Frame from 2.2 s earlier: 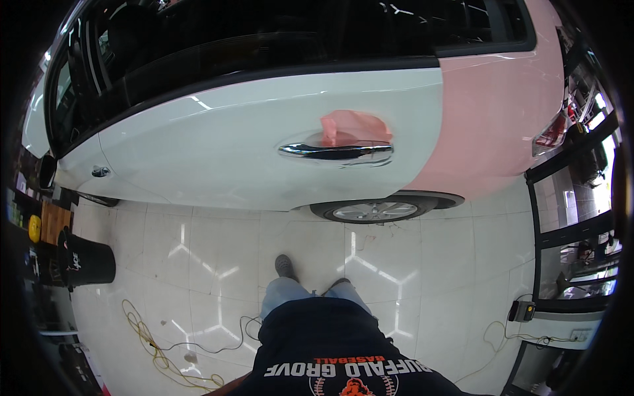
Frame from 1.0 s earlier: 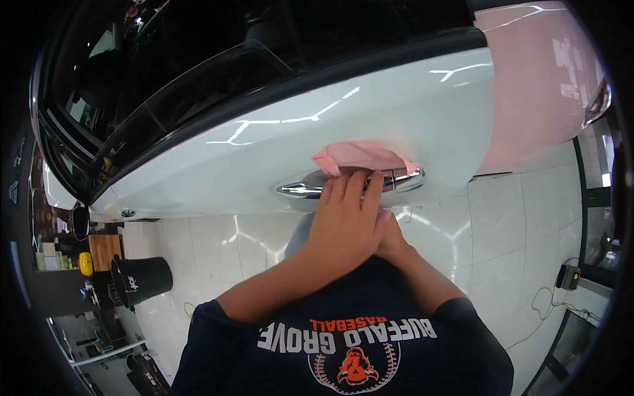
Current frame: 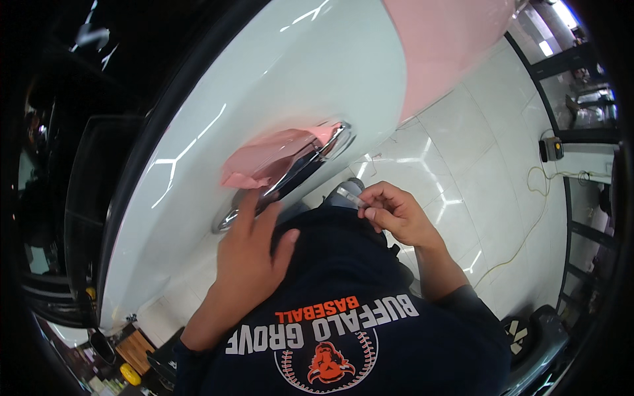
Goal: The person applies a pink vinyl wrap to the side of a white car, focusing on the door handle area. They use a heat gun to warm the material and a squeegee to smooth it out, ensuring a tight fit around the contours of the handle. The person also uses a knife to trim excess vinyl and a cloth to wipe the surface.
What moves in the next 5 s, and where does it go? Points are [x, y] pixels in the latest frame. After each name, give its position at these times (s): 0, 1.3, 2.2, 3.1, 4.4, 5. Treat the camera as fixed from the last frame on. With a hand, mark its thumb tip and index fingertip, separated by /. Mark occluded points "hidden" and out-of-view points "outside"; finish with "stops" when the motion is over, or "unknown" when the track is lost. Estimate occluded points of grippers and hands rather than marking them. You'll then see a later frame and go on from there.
slim metal knife: [351, 197] hidden [363, 220] hidden [282, 177] [272, 208]
chrome car door handle: [282, 183] [329, 181] [319, 204] [344, 194] [364, 169] [373, 131]
left hand: [289, 233]/[278, 204] [342, 207]/[328, 196] [356, 232]/[332, 230] [348, 233]/[340, 211] [355, 222]/[336, 210] [360, 209]/[361, 198]
right hand: [367, 211]/[359, 200] [338, 210]/[325, 199] [381, 215]/[371, 211] [318, 198]/[301, 180] [309, 176]/[290, 166] [291, 199]/[272, 195]

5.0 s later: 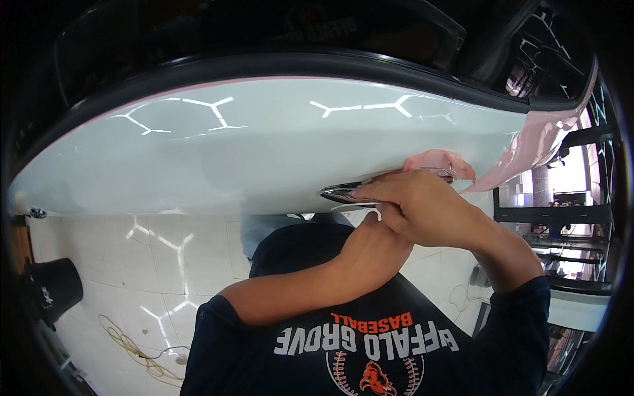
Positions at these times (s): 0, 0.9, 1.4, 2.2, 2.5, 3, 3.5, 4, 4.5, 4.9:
slim metal knife: [357, 206] [391, 183] [372, 192] [379, 187] [376, 188] [398, 192] [390, 200] [384, 204] [383, 200] [377, 201]
chrome car door handle: [376, 193] [385, 192] [377, 198] [367, 202] [362, 203] [368, 201] [389, 206] [388, 206] [387, 206] [382, 208]
left hand: [398, 244]/[399, 236] [398, 241]/[402, 229] [396, 245]/[399, 235] [392, 247]/[386, 234] [390, 247]/[383, 234] [392, 245]/[386, 236] [326, 207]/[346, 193] [322, 205]/[335, 191] [323, 204]/[329, 192] [337, 207]/[343, 193]
right hand: [386, 208]/[366, 194] [391, 194]/[389, 186] [376, 199]/[376, 186] [416, 198]/[417, 189] [410, 198]/[406, 187] [420, 203]/[417, 193] [403, 211]/[408, 205] [399, 216]/[405, 210] [402, 218]/[406, 208] [409, 217]/[405, 205]

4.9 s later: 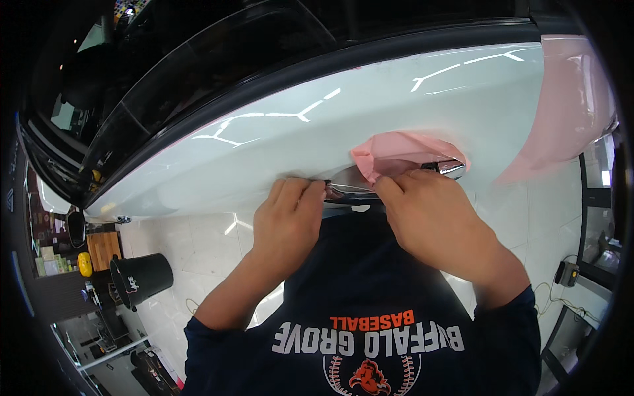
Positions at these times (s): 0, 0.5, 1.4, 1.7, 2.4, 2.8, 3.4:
slim metal knife: [354, 188] [349, 183] [343, 186] [341, 185] [341, 187] [342, 193] [355, 228]
chrome car door handle: [361, 196] [342, 191] [348, 197] [346, 197] [346, 195] [345, 193] [359, 181]
left hand: [319, 196]/[321, 183] [322, 201]/[325, 184] [317, 205]/[319, 186] [314, 203]/[320, 186] [318, 197]/[318, 188] [311, 194]/[311, 190] [284, 233]/[289, 214]
right hand: [396, 205]/[393, 191] [396, 196]/[395, 192] [388, 201]/[382, 191] [382, 196]/[372, 177] [386, 196]/[377, 183] [388, 200]/[389, 193] [396, 230]/[395, 211]

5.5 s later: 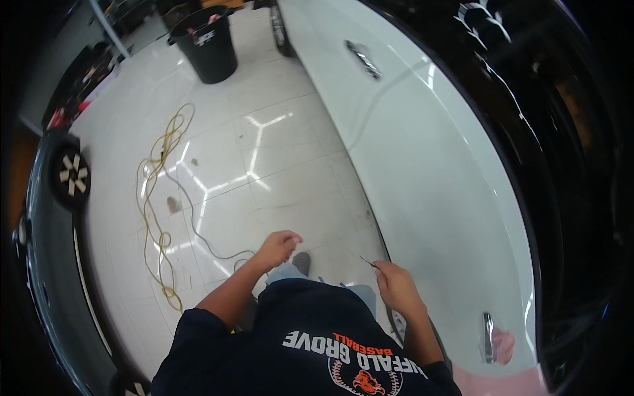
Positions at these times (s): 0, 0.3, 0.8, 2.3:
left hand: [297, 243]/[300, 244] [248, 218]/[253, 219] [219, 128]/[221, 128] [293, 113]/[299, 114]
right hand: [379, 276]/[376, 268] [351, 240]/[352, 242] [345, 182]/[345, 182] [217, 189]/[221, 190]

